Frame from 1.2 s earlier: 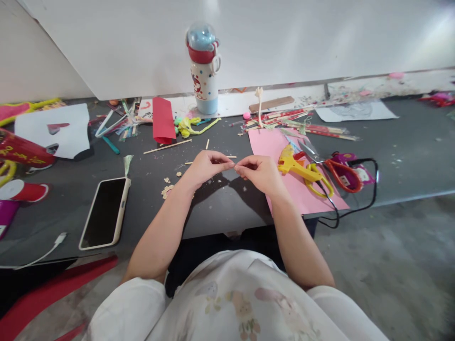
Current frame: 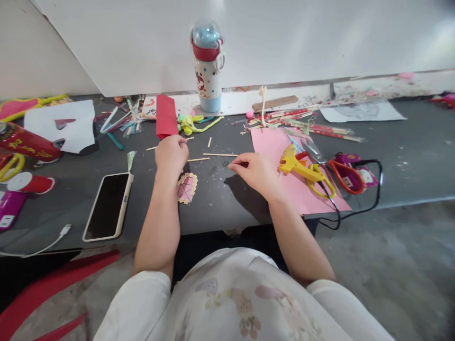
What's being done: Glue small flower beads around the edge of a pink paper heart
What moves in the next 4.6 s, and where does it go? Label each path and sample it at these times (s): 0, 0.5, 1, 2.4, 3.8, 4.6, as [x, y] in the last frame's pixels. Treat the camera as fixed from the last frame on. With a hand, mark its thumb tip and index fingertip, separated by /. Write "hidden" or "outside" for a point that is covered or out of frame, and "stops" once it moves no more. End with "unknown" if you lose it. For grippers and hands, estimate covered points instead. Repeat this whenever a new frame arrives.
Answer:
thin wooden stick: [220, 154] [220, 154] [220, 154] [220, 154] [227, 151] [220, 138]
left hand: [181, 144]/[187, 142] [166, 148]/[174, 143] [159, 147]/[164, 136] [212, 154]/[213, 159] [224, 152]/[226, 153] [207, 144]/[211, 145]
right hand: [230, 165]/[229, 169] [227, 164]/[226, 168] [227, 163]/[225, 166] [233, 181]/[238, 187] [236, 153]/[232, 155] [250, 152]/[258, 154]

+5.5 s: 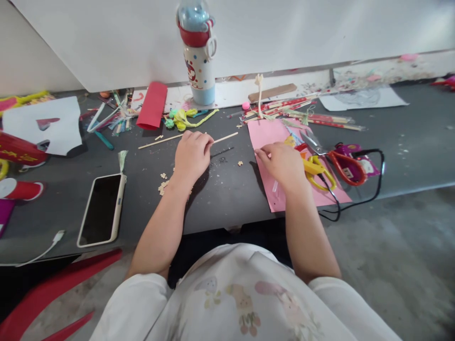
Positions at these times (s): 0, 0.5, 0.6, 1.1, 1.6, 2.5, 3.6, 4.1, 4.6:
thin wooden stick: [225, 138] [227, 140] [227, 140] [228, 141] [228, 142] [232, 143] [238, 159] [233, 153] [235, 153]
left hand: [208, 143]/[213, 146] [211, 145]/[215, 146] [211, 145]/[215, 146] [212, 146]/[216, 147] [213, 146]/[217, 147] [216, 148]/[220, 149] [234, 160]/[233, 160] [230, 154]/[230, 154] [230, 156]/[230, 156]
right hand: [258, 151]/[259, 154] [260, 157]/[258, 160] [260, 157]/[257, 152] [261, 159]/[257, 153] [263, 160]/[260, 158] [275, 150]/[274, 148] [246, 158]/[242, 161] [291, 166]/[290, 169] [312, 169]/[310, 169]

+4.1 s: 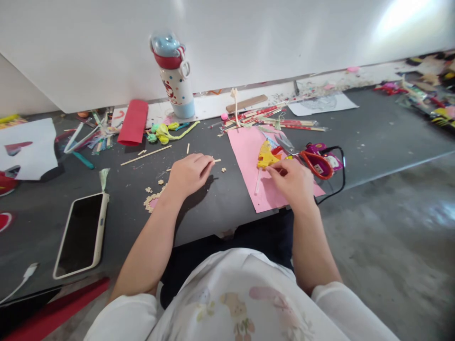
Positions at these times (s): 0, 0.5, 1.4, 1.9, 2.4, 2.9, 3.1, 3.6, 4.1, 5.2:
scissors with yellow and red handles: [304, 159] [303, 158] [300, 160] [311, 143] [317, 126] [244, 144] [222, 152] [214, 159] [212, 159] [219, 152]
thin wooden stick: [216, 161] [218, 162] [218, 163] [218, 164] [215, 162] [198, 145] [182, 138] [184, 141] hidden [185, 139]
left hand: [211, 163]/[213, 163] [212, 164]/[213, 165] [213, 165]/[213, 166] [214, 165]/[213, 166] [212, 164]/[211, 165] [195, 149]/[197, 147] [180, 143]/[183, 143] [183, 145]/[187, 144] [188, 148]/[191, 148] [201, 154]/[204, 157]
right hand: [269, 168]/[269, 171] [288, 169]/[287, 170] [297, 164]/[308, 154] [308, 156]/[326, 138] [311, 136]/[318, 122] [232, 158]/[237, 143] [213, 169]/[217, 144] [207, 178]/[209, 153] [208, 182]/[208, 153] [207, 159]/[215, 146]

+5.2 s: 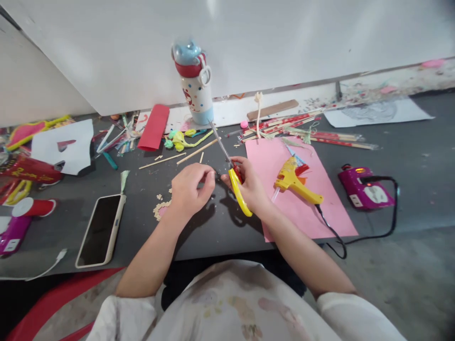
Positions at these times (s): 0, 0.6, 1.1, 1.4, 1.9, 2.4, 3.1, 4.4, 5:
scissors with yellow and red handles: [232, 170] [237, 162] [234, 167] [234, 167] [237, 164] [240, 165] [227, 177] stops
thin wooden stick: [197, 152] [214, 134] [206, 138] [207, 139] [211, 141] [211, 142] hidden hidden hidden
left hand: [211, 173]/[214, 175] [263, 218]/[250, 163] [260, 216]/[242, 161] [258, 214]/[242, 160] [230, 179]/[223, 163] [219, 170]/[213, 155] [199, 165]/[202, 162] [202, 166]/[205, 166] [205, 171]/[212, 177]
right hand: [218, 177]/[229, 161] [223, 173]/[234, 156] [220, 180]/[232, 157] [219, 179]/[231, 157] [223, 171]/[236, 156] [225, 172]/[239, 156] [219, 191]/[225, 166] [219, 188]/[226, 172] [217, 193]/[228, 168]

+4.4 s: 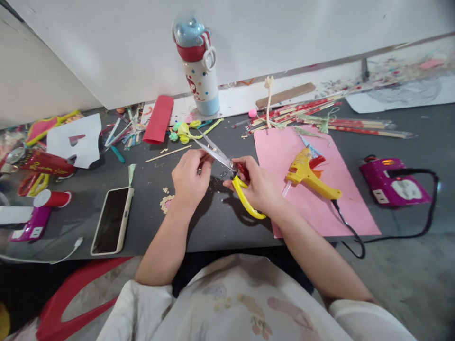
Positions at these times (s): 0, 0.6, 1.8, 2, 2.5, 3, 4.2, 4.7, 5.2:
scissors with yellow and red handles: [234, 171] [236, 172] [236, 178] [236, 187] [233, 196] [233, 196] [235, 193] stops
left hand: [206, 158]/[210, 158] [210, 163]/[218, 170] [211, 160]/[213, 168] [214, 166]/[215, 175] [211, 173]/[210, 183] [209, 179]/[208, 190] [214, 178]/[213, 188] [212, 177]/[212, 186] [215, 180]/[209, 194]
right hand: [225, 182]/[232, 164] [222, 187]/[234, 161] [226, 189]/[233, 170] [226, 200]/[234, 180] [226, 210]/[244, 195] [225, 210]/[237, 207] [224, 201]/[239, 200] [224, 201]/[238, 190] [224, 205]/[239, 191]

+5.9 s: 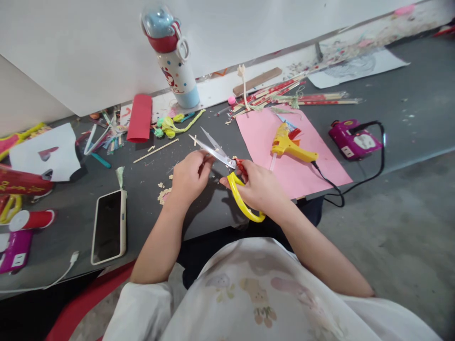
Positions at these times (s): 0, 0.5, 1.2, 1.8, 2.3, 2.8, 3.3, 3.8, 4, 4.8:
left hand: [211, 159]/[211, 163] [209, 162]/[208, 176] [210, 159]/[208, 173] [208, 160]/[207, 174] [208, 162]/[206, 179] stops
right hand: [224, 177]/[234, 172] [220, 182]/[233, 167] [222, 178]/[234, 174] [219, 183]/[233, 168] [217, 187]/[231, 167] [217, 186]/[233, 166] [231, 189]/[233, 175] [233, 188]/[240, 182] [234, 188]/[242, 182] [223, 191]/[233, 167]

